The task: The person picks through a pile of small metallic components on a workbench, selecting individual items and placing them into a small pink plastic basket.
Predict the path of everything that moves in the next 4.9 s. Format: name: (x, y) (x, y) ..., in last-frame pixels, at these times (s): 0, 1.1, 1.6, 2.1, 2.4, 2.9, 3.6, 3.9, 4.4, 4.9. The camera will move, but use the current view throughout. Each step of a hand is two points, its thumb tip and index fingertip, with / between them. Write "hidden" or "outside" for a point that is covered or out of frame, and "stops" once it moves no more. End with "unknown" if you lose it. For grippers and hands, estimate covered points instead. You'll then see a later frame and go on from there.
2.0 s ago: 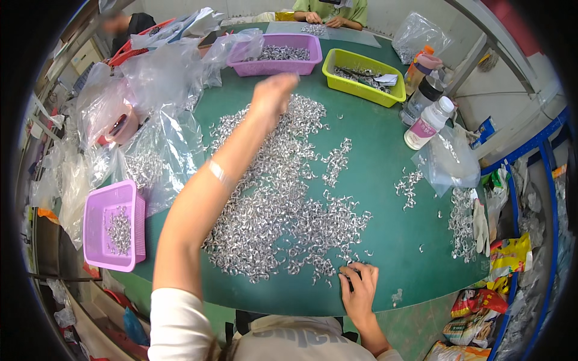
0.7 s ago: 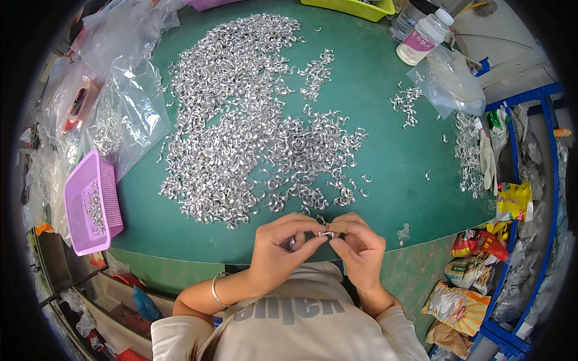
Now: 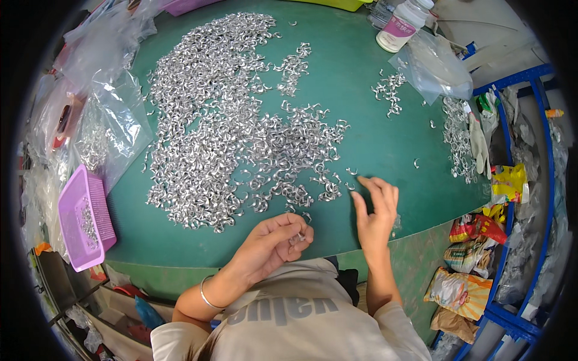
small curved metal piece: (350, 188) (322, 225) (317, 233) (317, 234) (307, 239) hidden hidden hidden hidden hidden
small curved metal piece: (351, 172) (351, 172) (351, 172) (351, 172) (349, 172) (331, 221) (327, 230) (315, 224) (301, 242) hidden
handful of curved metal pieces: hidden hidden (286, 233) (293, 230) (297, 229) (304, 227) (297, 231) (295, 232) hidden hidden
left hand: (297, 220)/(306, 228) (313, 232)/(316, 220) (313, 239)/(314, 228) (310, 229)/(309, 238) (305, 230)/(306, 234) (321, 228)/(325, 222) (319, 240)/(320, 231) (316, 230)/(316, 232) (301, 232)/(311, 238) (301, 214)/(316, 217)
right hand: (358, 195)/(361, 187) (324, 233)/(323, 219) (324, 237)/(321, 227) (331, 224)/(334, 215) (355, 178)/(357, 168) (331, 229)/(330, 219) (327, 233)/(325, 222) (319, 234)/(320, 227) (344, 175)/(342, 169) (340, 181)/(338, 173)

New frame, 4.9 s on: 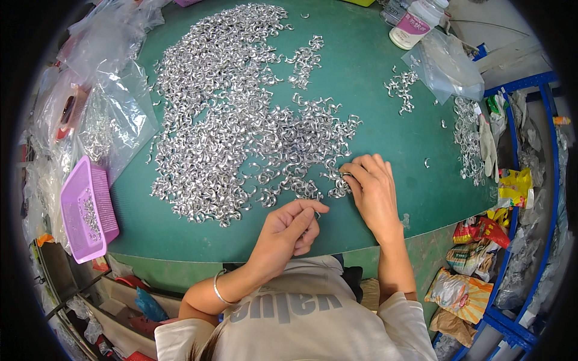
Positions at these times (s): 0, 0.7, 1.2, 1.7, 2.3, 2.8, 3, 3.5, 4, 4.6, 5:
small curved metal piece: (343, 174) (336, 202) (327, 226) (327, 231) (327, 232) (324, 232) (318, 231) hidden hidden hidden hidden
small curved metal piece: hidden hidden hidden hidden hidden hidden hidden (326, 190) (323, 225) (328, 233) (327, 231)
handful of curved metal pieces: hidden (295, 221) (293, 225) (296, 228) (295, 232) (295, 234) (291, 228) (284, 214) (289, 226) (295, 232) (295, 236)
left hand: (312, 211)/(326, 214) (320, 222)/(323, 210) (315, 227)/(319, 217) (315, 229)/(325, 221) (317, 229)/(333, 226) (319, 232)/(323, 229) (309, 224)/(316, 229) (302, 215)/(308, 206) (313, 227)/(316, 216) (315, 234)/(320, 228) (314, 229)/(325, 231)
right hand: (351, 178)/(350, 170) (342, 201)/(342, 195) (327, 232)/(330, 218) (326, 236)/(335, 223) (323, 238)/(337, 229) (324, 240)/(333, 229) (336, 217)/(343, 202) (332, 200)/(334, 196) (321, 232)/(330, 217) (324, 234)/(334, 224) (329, 231)/(338, 223)

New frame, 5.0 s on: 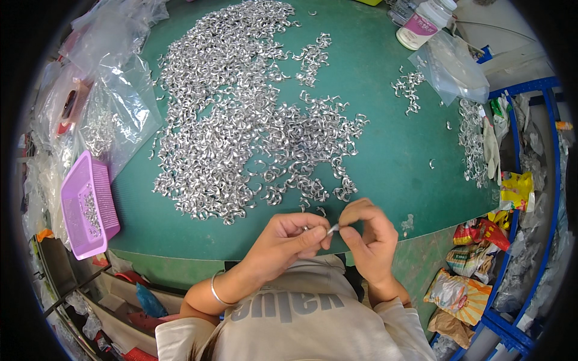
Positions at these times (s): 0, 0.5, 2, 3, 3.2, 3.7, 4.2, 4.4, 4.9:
small curved metal piece: (332, 230) (300, 241) hidden hidden hidden hidden hidden hidden hidden
handful of curved metal pieces: (300, 235) (300, 241) (286, 223) (287, 227) (284, 230) (284, 225) (278, 220) (281, 221) (279, 226)
left hand: (319, 228)/(331, 230) (299, 224)/(305, 234) (318, 219)/(315, 209) (318, 222)/(319, 216) (318, 226)/(316, 217) (317, 222)/(315, 208) (302, 214)/(306, 207) (305, 215)/(310, 209) (305, 220)/(310, 214)
right hand: (334, 230)/(344, 222) (345, 179)/(355, 167) (334, 211)/(342, 204) (334, 220)/(334, 211) (333, 220)/(333, 210) (340, 203)/(340, 193) (385, 144)/(387, 133) (347, 193)/(349, 180) (342, 177)/(343, 163)

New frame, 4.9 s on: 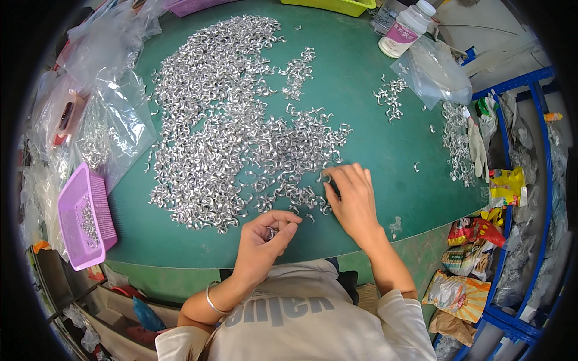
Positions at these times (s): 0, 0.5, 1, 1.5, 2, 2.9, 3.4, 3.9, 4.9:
small curved metal piece: (325, 178) (311, 225) (312, 235) (314, 239) hidden hidden hidden hidden hidden
small curved metal piece: hidden hidden hidden hidden hidden (325, 203) (315, 231) (322, 236) hidden
handful of curved metal pieces: (270, 233) (272, 239) (268, 243) (272, 241) (276, 239) (276, 229) (275, 242) (280, 245) (291, 250)
left hand: (294, 226)/(299, 221) (306, 232)/(306, 217) (305, 239)/(299, 231) (303, 234)/(310, 237) (279, 224)/(287, 224) (302, 224)/(305, 211) (310, 239)/(308, 224) (311, 235)/(318, 238) (297, 230)/(304, 236)
right hand: (329, 185)/(329, 171) (319, 225)/(308, 217) (323, 229)/(312, 226) (321, 232)/(315, 229) (326, 180)/(326, 155) (332, 205)/(327, 194) (324, 232)/(319, 222) (324, 233)/(325, 225) (339, 187)/(334, 177)

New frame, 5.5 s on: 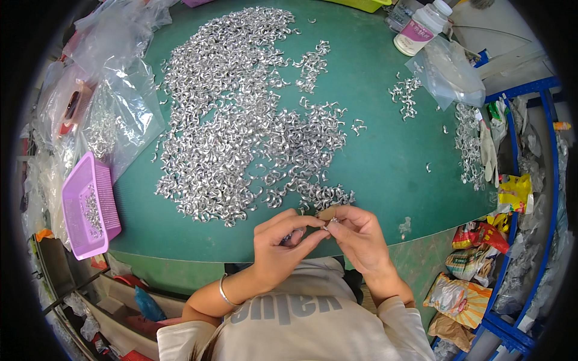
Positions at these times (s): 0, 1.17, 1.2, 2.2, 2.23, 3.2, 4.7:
small curved metal piece: (331, 222) (322, 238) (322, 238) hidden hidden hidden hidden
handful of curved metal pieces: (289, 237) (298, 250) (297, 250) (297, 235) (296, 235) (282, 233) (300, 244)
left hand: (322, 231)/(320, 222) (319, 237)/(323, 250) (319, 237)/(322, 249) (306, 210)/(318, 220) (305, 208)/(318, 216) (313, 228)/(315, 219) (311, 218)/(325, 227)
right hand: (331, 225)/(324, 211) (325, 237)/(321, 228) (325, 237)/(321, 228) (333, 178)/(337, 174) (333, 178)/(338, 174) (323, 227)/(328, 216) (348, 186)/(350, 178)

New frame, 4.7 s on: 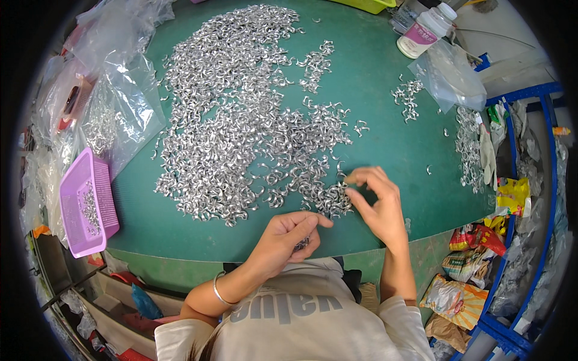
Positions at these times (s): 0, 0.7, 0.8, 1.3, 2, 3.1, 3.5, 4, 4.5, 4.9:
small curved metal piece: hidden (339, 204) (336, 213) (333, 221) (328, 224) hidden hidden hidden hidden hidden
small curved metal piece: hidden hidden hidden hidden hidden hidden hidden hidden (337, 176) (326, 210)
handful of curved metal pieces: (302, 244) (299, 223) (301, 223) (292, 236) (297, 224) (298, 233) (297, 233) (296, 234) (291, 226) (287, 220)
left hand: (314, 218)/(328, 228) (319, 219)/(329, 215) (321, 218)/(330, 214) (323, 232)/(325, 224) (319, 224)/(322, 227) (302, 221)/(307, 229) (302, 201)/(317, 212) (307, 208)/(322, 215) (308, 209)/(322, 218) (317, 216)/(317, 203)
right hand: (351, 187)/(353, 179) (341, 209)/(344, 201) (338, 217)/(342, 209) (333, 222)/(330, 209) (332, 225)/(332, 217) (348, 171)/(352, 164) (347, 183)/(350, 174) (342, 183)/(343, 172) (338, 184)/(340, 172) (332, 214)/(328, 200)

